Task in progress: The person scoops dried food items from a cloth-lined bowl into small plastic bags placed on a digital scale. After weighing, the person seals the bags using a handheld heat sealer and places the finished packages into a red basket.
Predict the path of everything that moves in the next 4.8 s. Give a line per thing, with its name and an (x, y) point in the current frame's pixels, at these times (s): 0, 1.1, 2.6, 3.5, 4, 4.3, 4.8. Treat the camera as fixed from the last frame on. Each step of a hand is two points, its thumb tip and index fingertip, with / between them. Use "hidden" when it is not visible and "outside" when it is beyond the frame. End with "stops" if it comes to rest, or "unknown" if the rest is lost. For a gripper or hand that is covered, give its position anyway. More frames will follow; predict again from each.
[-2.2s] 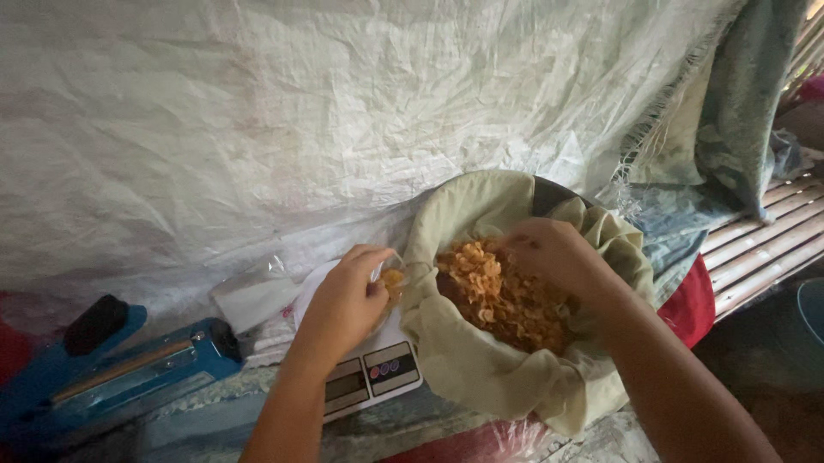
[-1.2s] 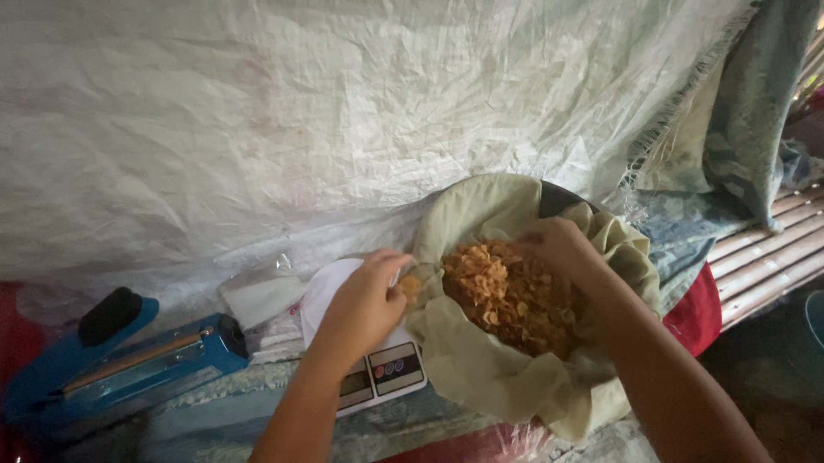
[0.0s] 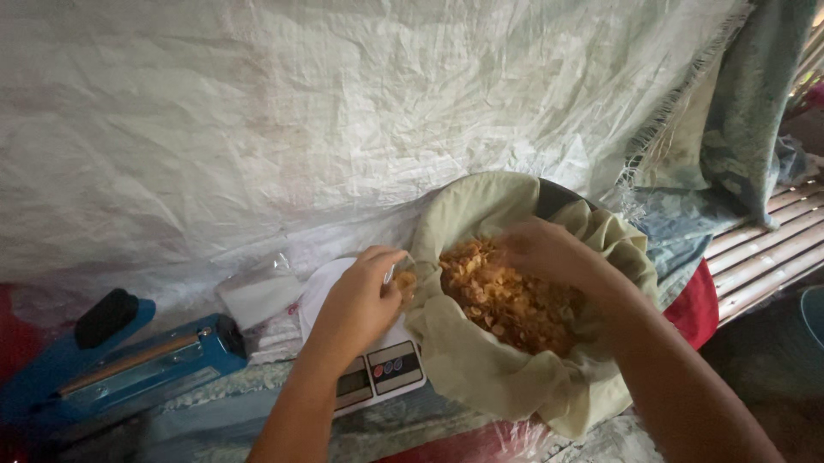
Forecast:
small clear plastic bag of dried food: (403, 280) (402, 281) (354, 271) (356, 293) (373, 290) stops
left hand: (393, 286)/(402, 252) (396, 287)/(403, 255) (321, 262)/(331, 254) (338, 287)/(338, 286) (359, 265)/(358, 265) (356, 277)/(361, 261) (356, 274)/(363, 257)
right hand: (501, 261)/(498, 244) (503, 274)/(506, 268) (397, 266)/(381, 258) (441, 257)/(434, 243) (491, 283)/(489, 283) (518, 317)/(532, 266) (505, 266)/(498, 264)

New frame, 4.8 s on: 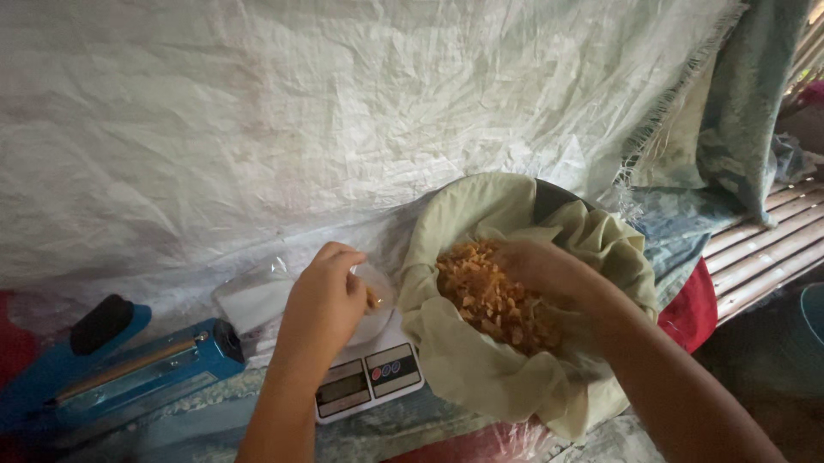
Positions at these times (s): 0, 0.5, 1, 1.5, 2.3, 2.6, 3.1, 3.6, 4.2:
right hand: (505, 269)/(497, 267) (494, 293)/(481, 260) (525, 271)/(522, 267) (524, 310)/(514, 300) (490, 274)/(492, 270) (490, 281)/(484, 266) (523, 292)/(519, 279) (526, 273)/(522, 263) (532, 299)/(521, 274)

